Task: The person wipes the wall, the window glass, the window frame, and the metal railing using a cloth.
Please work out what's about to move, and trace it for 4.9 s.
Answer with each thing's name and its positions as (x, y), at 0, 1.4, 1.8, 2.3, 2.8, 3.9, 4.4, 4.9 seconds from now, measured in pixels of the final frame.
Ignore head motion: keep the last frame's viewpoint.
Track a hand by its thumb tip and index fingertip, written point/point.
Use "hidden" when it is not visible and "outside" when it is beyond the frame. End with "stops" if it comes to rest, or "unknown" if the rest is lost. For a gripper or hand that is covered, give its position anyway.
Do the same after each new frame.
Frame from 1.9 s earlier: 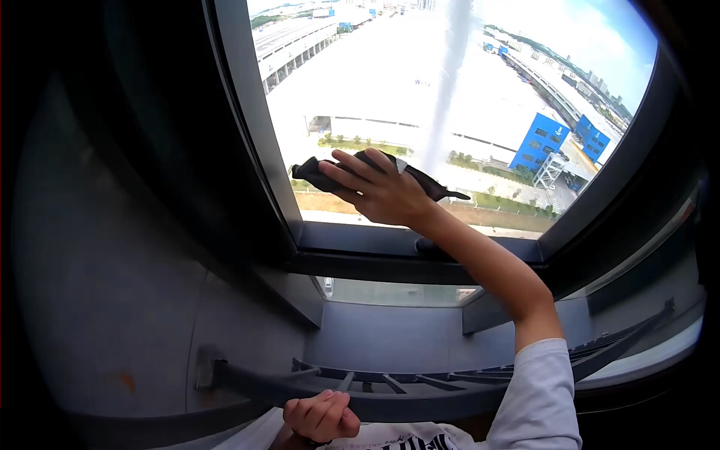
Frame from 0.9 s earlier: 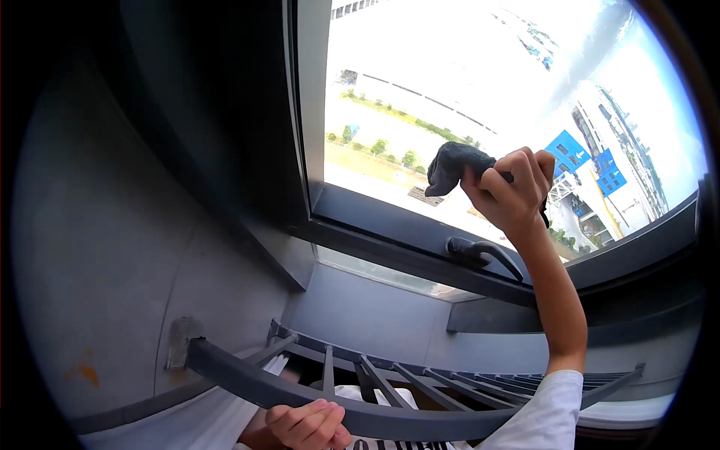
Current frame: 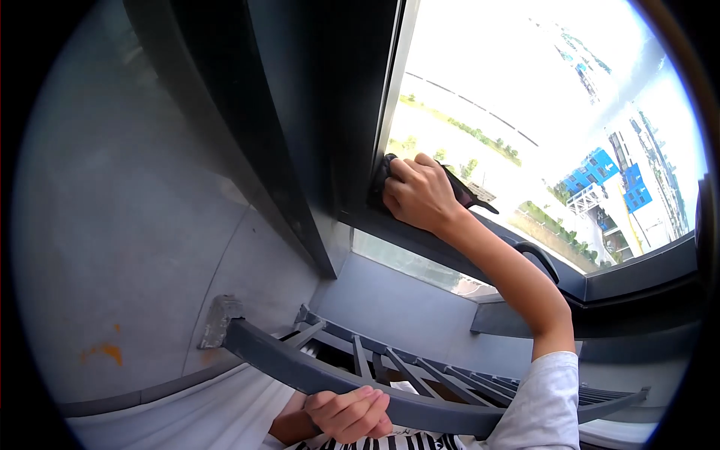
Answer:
purple and dark gray cloth: (444, 182) (570, 389) (578, 427) outside outside (604, 407) (633, 393) (671, 318)
right hand: (389, 187)/(401, 189) (572, 386)/(572, 391) (578, 427)/(576, 426) outside outside (618, 403)/(615, 402) (650, 383)/(645, 380) (681, 309)/(681, 308)

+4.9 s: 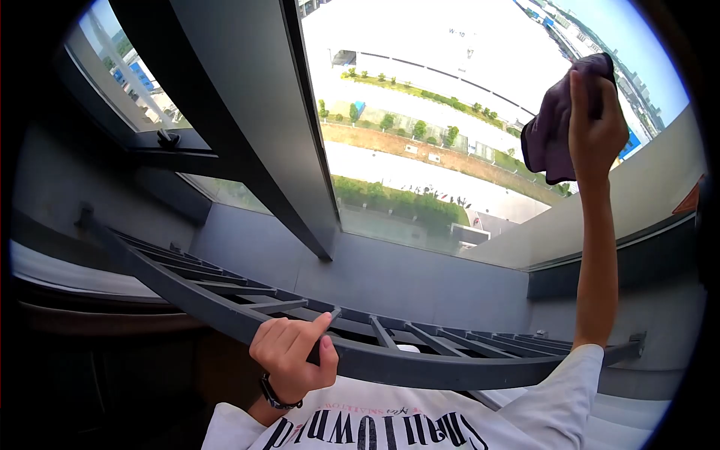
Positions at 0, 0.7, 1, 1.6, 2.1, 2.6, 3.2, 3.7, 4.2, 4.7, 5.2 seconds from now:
purple and dark gray cloth: (559, 124) (406, 155) (415, 185) (405, 144) (353, 111) (321, 151) (359, 216) (484, 264) (355, 228) (418, 242) (418, 242)
right hand: (571, 81)/(584, 89) (413, 116)/(422, 119) (410, 159)/(414, 158) (401, 111)/(408, 117) (351, 64)/(363, 75) (320, 127)/(314, 120) (354, 205)/(348, 201) (484, 246)/(485, 246) (367, 222)/(369, 224) (424, 239)/(426, 241) (421, 237)/(422, 241)

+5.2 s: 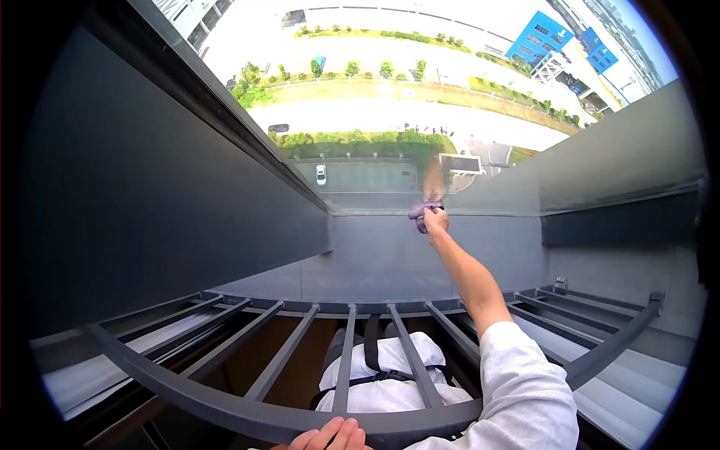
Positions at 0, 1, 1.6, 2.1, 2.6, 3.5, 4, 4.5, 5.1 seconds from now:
purple and dark gray cloth: (423, 215) (418, 223) (349, 224) (460, 213) (394, 222) (318, 226) outside (478, 419) (539, 413)
left hand: (364, 448)/(356, 426) outside/(357, 434) outside/(357, 433) outside/(361, 435) outside/(360, 435) outside/(363, 444) outside outside outside/(558, 429)
right hand: (425, 208)/(426, 212) (426, 202)/(426, 209) (365, 202)/(368, 202) (424, 203)/(428, 208) (404, 198)/(407, 201) (330, 238)/(327, 235) outside (475, 435)/(492, 419) (544, 409)/(552, 386)

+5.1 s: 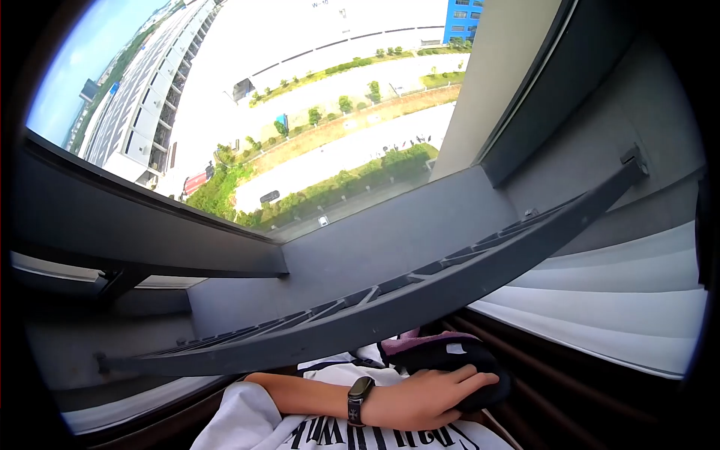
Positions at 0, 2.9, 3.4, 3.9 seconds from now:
purple and dark gray cloth: (444, 360) (470, 107) (419, 141) (411, 157)
left hand: (454, 416)/(494, 381) (418, 323)/(410, 281) (417, 326)/(405, 285) (416, 328)/(413, 283)
right hand: (455, 353)/(458, 320) (484, 100)/(488, 92) (442, 149)/(439, 142) (430, 143)/(432, 140)

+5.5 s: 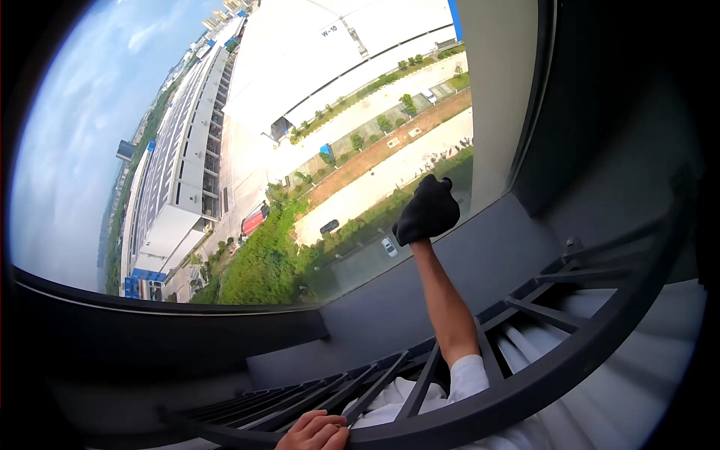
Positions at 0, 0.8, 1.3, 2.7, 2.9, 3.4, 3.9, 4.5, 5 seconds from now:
purple and dark gray cloth: (428, 210) (427, 225) (421, 216) (392, 318) (410, 364) (502, 432) (478, 344) (515, 369) (519, 395)
left hand: outside/(350, 431) outside/(349, 430) outside/(351, 430) outside/(321, 437) outside/(291, 440) outside/(294, 446) (294, 444)/(278, 423) (281, 441)/(281, 425) (288, 443)/(283, 434)
right hand: (432, 178)/(427, 190) (434, 200)/(424, 212) (414, 190)/(411, 206) (379, 301)/(376, 291) (396, 373)/(397, 356) (485, 421)/(501, 402) (476, 342)/(475, 345) (480, 344)/(479, 339) (503, 375)/(510, 360)

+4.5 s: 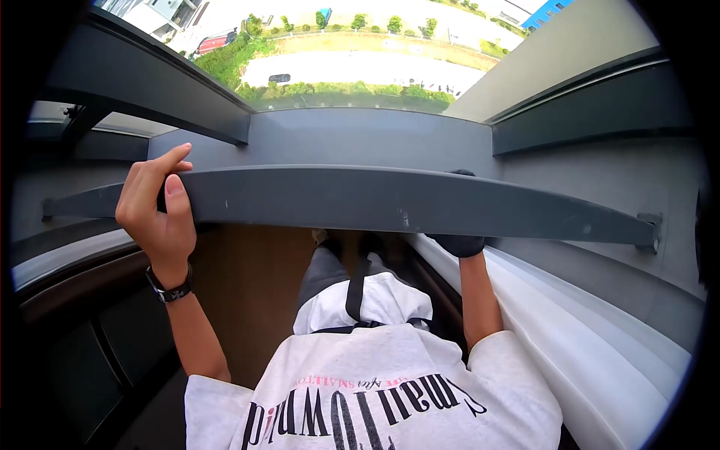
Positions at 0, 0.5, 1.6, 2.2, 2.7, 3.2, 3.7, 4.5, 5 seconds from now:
purple and dark gray cloth: (459, 241) (466, 264) (495, 195) (468, 172) (473, 187) (465, 193) (429, 185) (422, 181) (428, 163)
left hand: (172, 170)/(186, 144) (181, 176)/(182, 155) (448, 198)/(450, 158) (471, 154)/(438, 140) (466, 161)/(433, 159) (467, 167)/(439, 158) (469, 172)/(439, 162) (470, 181)/(444, 164) (472, 183)/(445, 167)
right hand: (438, 191)/(437, 188) (458, 231)/(475, 215) (494, 202)/(495, 197) (456, 165)/(456, 159) (466, 200)/(462, 190) (452, 188)/(449, 178) (417, 181)/(412, 168) (409, 181)/(409, 178) (421, 167)/(418, 156)

